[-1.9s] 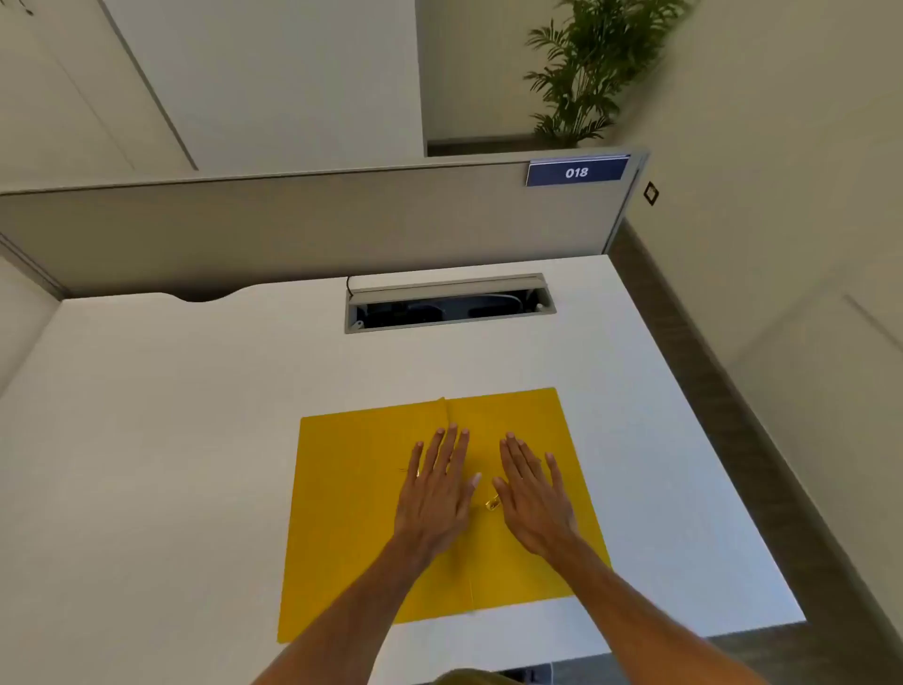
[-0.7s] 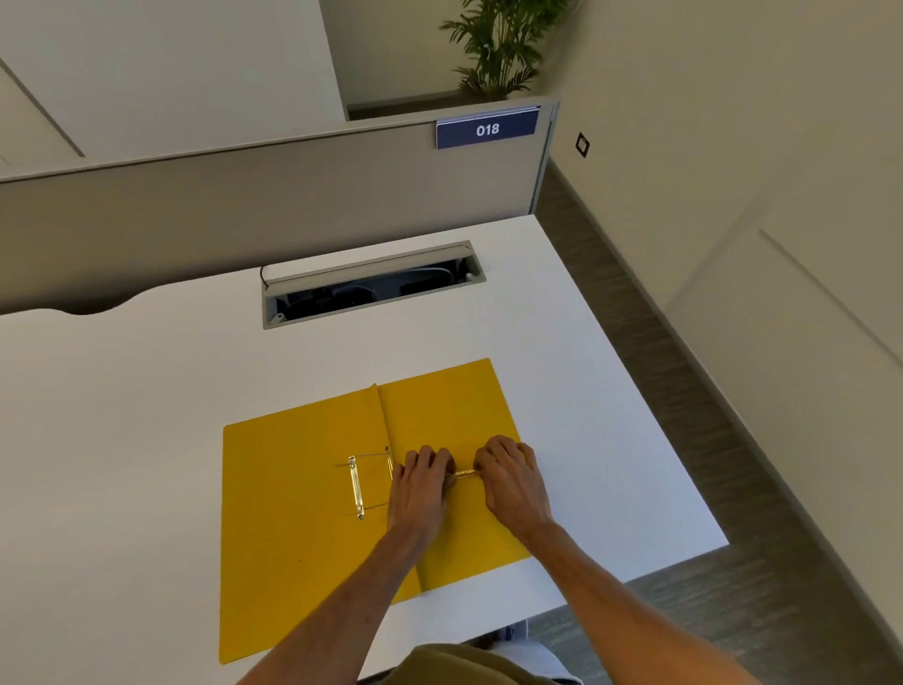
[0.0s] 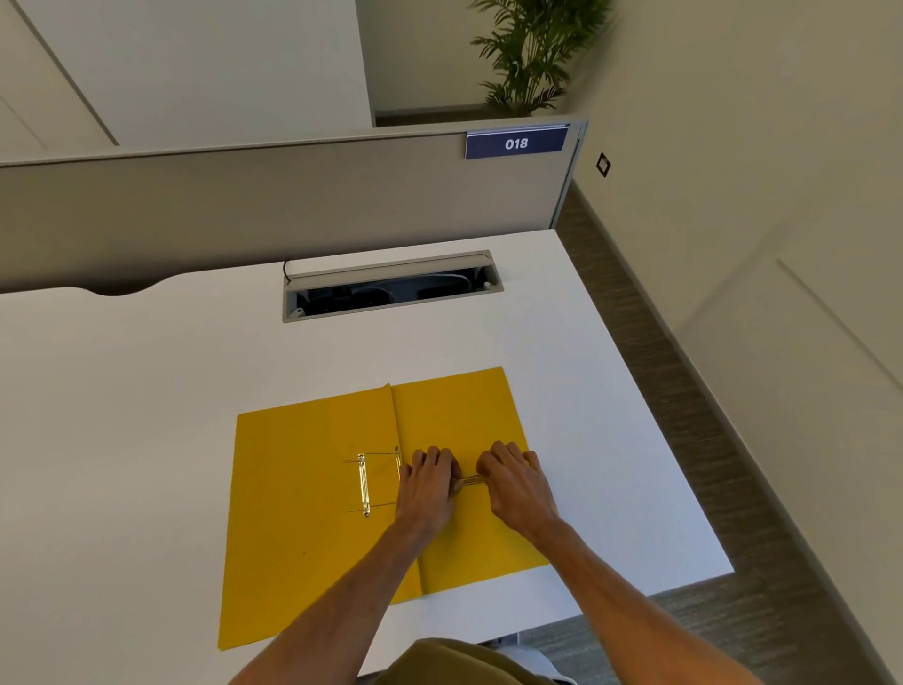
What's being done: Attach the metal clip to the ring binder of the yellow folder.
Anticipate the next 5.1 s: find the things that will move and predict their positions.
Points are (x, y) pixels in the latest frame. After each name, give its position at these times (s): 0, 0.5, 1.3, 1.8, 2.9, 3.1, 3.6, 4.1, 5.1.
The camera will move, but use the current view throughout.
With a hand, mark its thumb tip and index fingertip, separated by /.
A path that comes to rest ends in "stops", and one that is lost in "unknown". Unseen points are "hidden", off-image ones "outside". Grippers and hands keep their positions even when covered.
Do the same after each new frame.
gold metal clip bar: (473, 480) (420, 488) (392, 493) (400, 482) (413, 480) (410, 478) stops
left hand: (459, 480)/(455, 465) (359, 441)/(366, 428) (359, 482)/(380, 458) (369, 498)/(401, 464) (409, 503)/(414, 478) stops
right hand: (491, 471)/(482, 466) (436, 486)/(436, 483) (413, 487)/(404, 476) (415, 486)/(410, 478) (413, 485)/(416, 486) stops

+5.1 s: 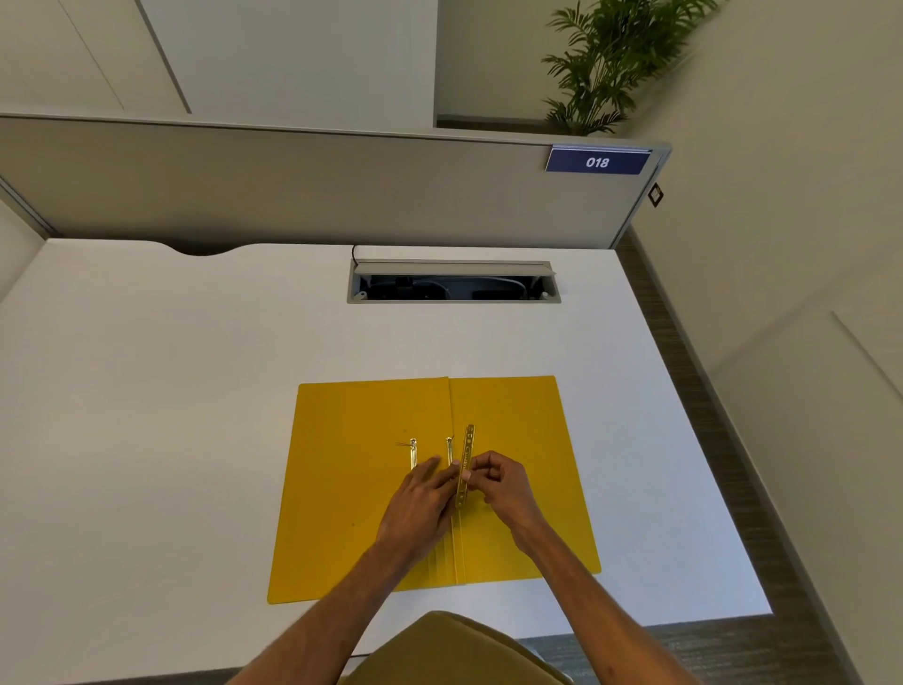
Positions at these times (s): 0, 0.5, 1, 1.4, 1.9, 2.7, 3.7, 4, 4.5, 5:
left hand: (458, 493)/(466, 468) (410, 455)/(417, 432) (445, 444)/(454, 432) (449, 444)/(453, 435) (442, 447)/(446, 426) (427, 488)/(457, 455) (442, 485)/(458, 459) (453, 488)/(459, 460) (435, 489)/(458, 457) (434, 487)/(458, 456)
right hand: (463, 474)/(467, 470) (456, 471)/(457, 465) (457, 469)/(458, 466) (459, 468)/(459, 466) (457, 471)/(461, 471) (460, 469)/(467, 468) (458, 503)/(457, 502) (460, 506)/(454, 502) (468, 509)/(461, 506) (475, 515)/(471, 512)

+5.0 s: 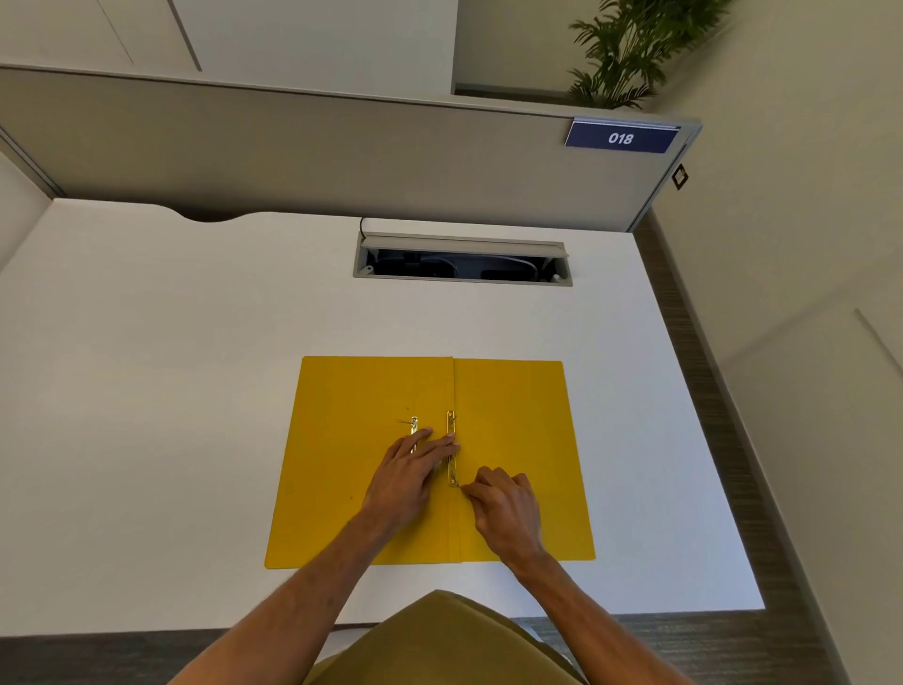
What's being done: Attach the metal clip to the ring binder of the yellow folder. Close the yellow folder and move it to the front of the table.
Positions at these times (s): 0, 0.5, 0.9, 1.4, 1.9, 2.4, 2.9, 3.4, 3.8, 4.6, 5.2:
left hand: (432, 466)/(457, 437) (437, 463)/(456, 438) (437, 460)/(458, 437) (440, 459)/(457, 426) (442, 456)/(464, 423) (446, 459)/(465, 428) (447, 459)/(465, 427) (445, 465)/(463, 429) (443, 466)/(463, 429) (346, 451)/(335, 414) (309, 447)/(286, 427)
right hand: (472, 496)/(467, 493) (453, 509)/(457, 510) (482, 456)/(479, 451) (456, 401)/(457, 401) (443, 396)/(445, 397) (456, 393)/(457, 395) (463, 393)/(465, 395) (457, 391)/(458, 394) (453, 389)/(451, 391) (383, 450)/(379, 438) (358, 491)/(362, 433)

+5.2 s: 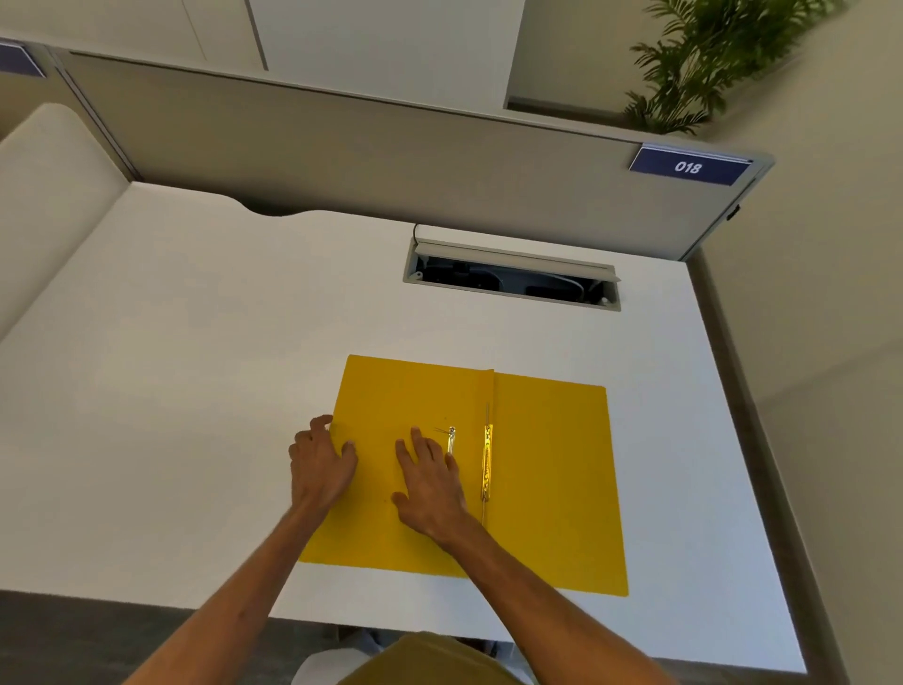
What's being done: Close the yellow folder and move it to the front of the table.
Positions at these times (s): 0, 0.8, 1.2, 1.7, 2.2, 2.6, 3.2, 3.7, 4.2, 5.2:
yellow folder: (471, 468) (532, 478) (566, 479) (553, 476) (553, 475) (556, 474) (476, 432) (349, 352) (325, 287) (340, 275)
left hand: (350, 447)/(330, 424) (477, 382)/(501, 394) (554, 491)/(544, 453) (542, 503)/(533, 459) (510, 489)/(487, 470) (518, 471)/(498, 449) (415, 431)/(401, 409) (278, 341)/(268, 328) (265, 280)/(258, 269) (306, 281)/(295, 255)
right hand: (394, 495)/(402, 438) (532, 410)/(516, 416) (644, 469)/(644, 467) (616, 523)/(618, 486) (618, 525)/(628, 491) (601, 516)/(622, 487) (535, 441)/(539, 433) (403, 355)/(409, 348) (369, 285)/(386, 276) (361, 290)/(376, 274)

